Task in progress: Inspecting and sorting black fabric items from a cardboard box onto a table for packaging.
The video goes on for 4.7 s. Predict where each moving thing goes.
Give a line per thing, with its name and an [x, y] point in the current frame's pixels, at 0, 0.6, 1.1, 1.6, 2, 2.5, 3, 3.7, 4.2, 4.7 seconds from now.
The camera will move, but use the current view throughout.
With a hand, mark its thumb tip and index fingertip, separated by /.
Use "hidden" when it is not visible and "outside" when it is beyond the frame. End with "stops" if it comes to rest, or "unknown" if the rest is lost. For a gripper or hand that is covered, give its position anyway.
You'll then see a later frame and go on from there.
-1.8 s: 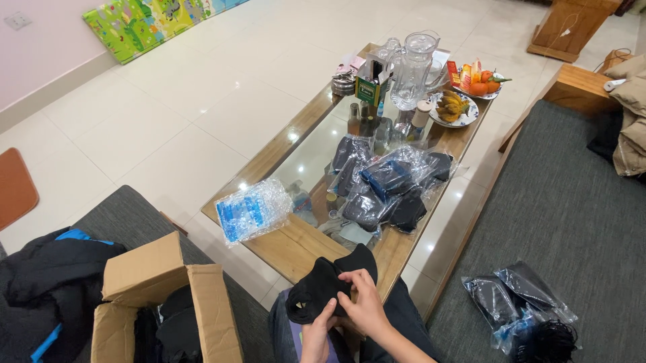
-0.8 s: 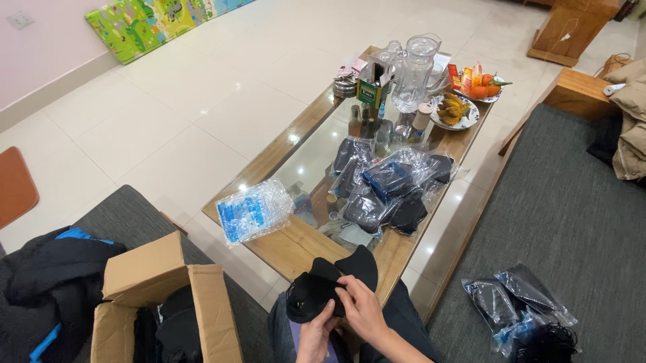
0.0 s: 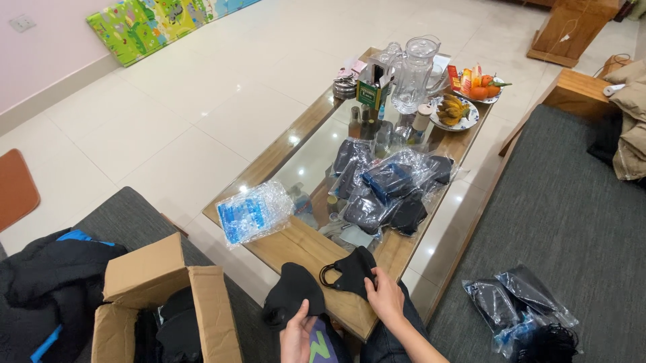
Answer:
stack of black face masks: [292, 295] [299, 294] [311, 293] [313, 292] [312, 293] [308, 297] [287, 296] [295, 293] [305, 293] [313, 292]
black face mask: hidden hidden hidden [319, 286] [318, 287] [318, 288] [331, 277] [349, 274] [350, 273] [355, 267]
left hand: [304, 304]/[312, 306] [311, 305]/[317, 305] [324, 305]/[328, 301] [329, 303]/[327, 297] [328, 303]/[326, 297] [330, 305]/[328, 297] [304, 302]/[310, 300] [306, 302]/[311, 300] [318, 304]/[321, 301] [330, 306]/[327, 296]
right hand: [368, 280]/[373, 273] [363, 281]/[372, 261] [363, 281]/[368, 264] [340, 298]/[341, 272] [338, 301]/[340, 273] [341, 295]/[340, 288] [353, 280]/[350, 278] [364, 284]/[368, 266] [357, 280]/[358, 269] [338, 298]/[340, 272]

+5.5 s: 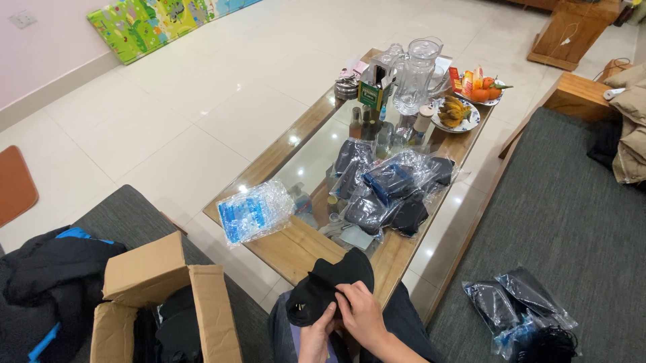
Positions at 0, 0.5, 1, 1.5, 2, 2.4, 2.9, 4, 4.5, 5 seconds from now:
stack of black face masks: [308, 299] [302, 287] [276, 294] [293, 296] [303, 296] [307, 296] [309, 295] [308, 300] [297, 291] [281, 301]
black face mask: [318, 291] [314, 303] [341, 278] [346, 277] [349, 277] [348, 276] [354, 271] [354, 271] [354, 271] hidden
black face mask: hidden hidden hidden hidden hidden hidden [316, 289] [317, 293] [302, 306] [340, 280]
left hand: [332, 308]/[330, 300] [319, 312]/[317, 304] [290, 306]/[295, 311] [308, 310]/[301, 301] [318, 311]/[309, 300] [321, 312]/[316, 300] [325, 310]/[317, 298] [328, 314]/[323, 302] [309, 318]/[306, 308] [294, 311]/[297, 307]
right hand: [340, 298]/[337, 289] [340, 296]/[335, 290] [357, 283]/[356, 283] [363, 283]/[368, 274] [363, 285]/[367, 269] [362, 284]/[365, 270] [340, 296]/[336, 278] [338, 300]/[336, 292] [337, 304]/[328, 301] [357, 283]/[356, 285]

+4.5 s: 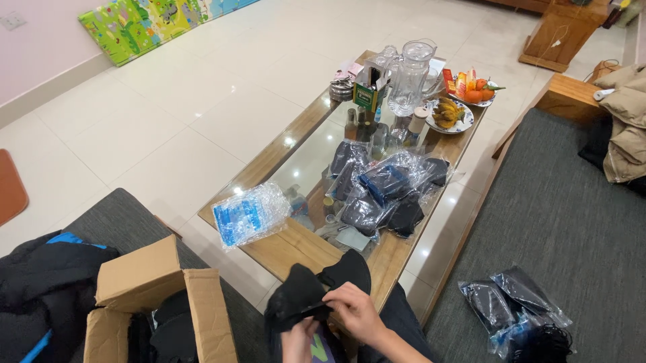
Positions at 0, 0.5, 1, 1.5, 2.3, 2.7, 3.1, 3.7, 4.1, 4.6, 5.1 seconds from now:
stack of black face masks: [294, 292] [279, 302] [289, 298] [303, 296] [311, 294] [311, 296] [312, 297] [311, 299] [304, 303] [274, 296] [283, 305]
black face mask: [300, 307] [337, 280] [342, 277] [345, 277] [353, 268] [353, 268] [353, 268] [353, 268] [353, 268] hidden hidden
black face mask: hidden hidden hidden hidden [318, 288] [317, 290] [320, 290] [320, 291] [315, 296] [336, 280] [341, 281]
left hand: [307, 319]/[303, 309] [291, 312]/[294, 308] [301, 312]/[301, 306] [317, 312]/[309, 301] [328, 307]/[324, 299] [328, 310]/[321, 301] [329, 311]/[326, 304] [330, 312]/[326, 305] [328, 314]/[324, 303] [282, 308]/[291, 310] [296, 313]/[301, 314]
right hand: [334, 304]/[325, 301] [354, 283]/[353, 285] [359, 284]/[363, 272] [358, 282]/[362, 267] [338, 301]/[337, 273] [338, 301]/[337, 279] [340, 297]/[340, 279] [338, 302]/[340, 287] [338, 297]/[336, 292] [356, 285]/[356, 284] [360, 286]/[363, 282]

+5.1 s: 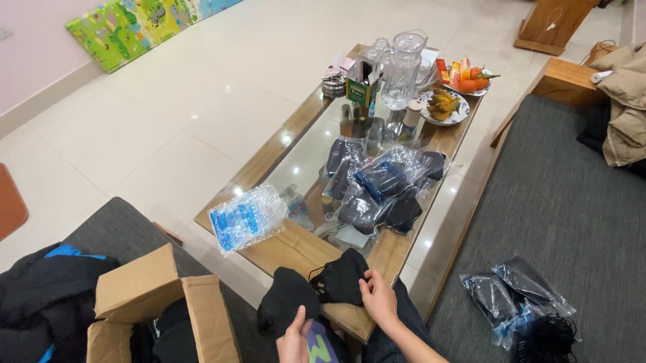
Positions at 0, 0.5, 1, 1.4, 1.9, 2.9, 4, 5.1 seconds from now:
stack of black face masks: [287, 302] [306, 294] [314, 293] [314, 293] [320, 294] [323, 301] [304, 293] [304, 297]
black face mask: [343, 277] [347, 273] [353, 260] [353, 260] [353, 260] [353, 260] [353, 260] hidden
black face mask: hidden hidden [321, 288] [321, 286] [327, 287] [330, 292] [315, 292] [344, 274]
left hand: [299, 310]/[305, 310] [320, 308]/[317, 301] [329, 307]/[323, 298] [331, 306]/[323, 298] [337, 310]/[330, 301] [341, 315]/[334, 303] [321, 307]/[318, 298] [317, 311]/[313, 303]
right hand: [363, 282]/[366, 277] [363, 280]/[367, 266] [345, 285]/[342, 274] [340, 294]/[339, 272] [343, 289]/[342, 266] [348, 282]/[343, 279] [342, 292]/[338, 284] [360, 284]/[363, 267]

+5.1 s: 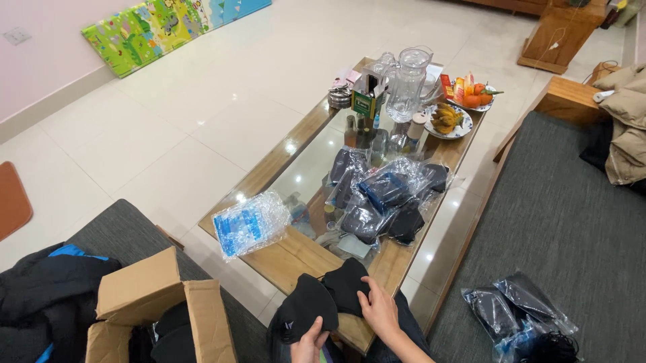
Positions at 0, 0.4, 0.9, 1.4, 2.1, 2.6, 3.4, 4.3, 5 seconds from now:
stack of black face masks: [306, 308] [314, 305] [315, 305] [312, 306] [313, 305] [312, 307] [281, 311] [296, 309] [310, 307]
black face mask: [346, 284] [355, 272] [355, 272] [355, 272] [355, 272] [355, 272] hidden hidden hidden
black face mask: hidden hidden [321, 299] [319, 298] [320, 298] [321, 300] [328, 295] [346, 284] [352, 278]
left hand: [319, 321]/[315, 313] [331, 320]/[325, 309] [332, 320]/[327, 309] [330, 317]/[324, 307] [331, 318]/[323, 307] [332, 318]/[327, 310] [298, 319]/[304, 322] [308, 319]/[300, 311] [325, 322]/[317, 311]
right hand: [361, 295]/[365, 278] [345, 297]/[346, 281] [340, 309]/[339, 282] [339, 311]/[336, 287] [340, 310]/[339, 287] [341, 309]/[341, 296] [348, 295]/[345, 295] [363, 289]/[372, 271] [352, 292]/[354, 278]

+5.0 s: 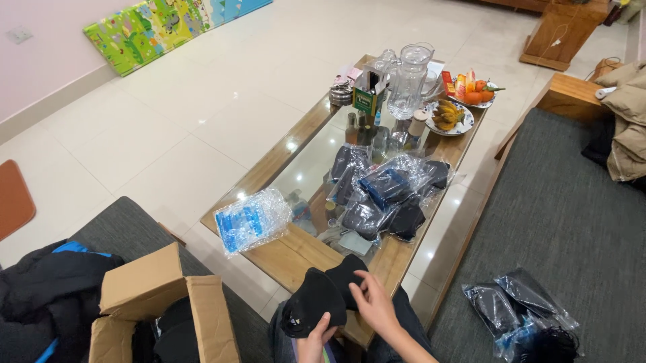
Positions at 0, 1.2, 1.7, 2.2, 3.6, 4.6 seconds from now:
stack of black face masks: [312, 302] [314, 304] [309, 304] [304, 301] [290, 303] [310, 303]
black face mask: hidden [321, 297] [319, 295] [317, 301] [345, 280] [350, 280]
left hand: [327, 318]/[318, 306] [331, 319]/[324, 307] [330, 315]/[322, 304] [326, 316]/[318, 306] [301, 315]/[301, 312] [322, 317]/[319, 310]
right hand: [353, 287]/[356, 274] [341, 305]/[338, 284] [341, 306]/[338, 297] [342, 299]/[338, 296] [363, 287]/[367, 277] [363, 286]/[369, 272]

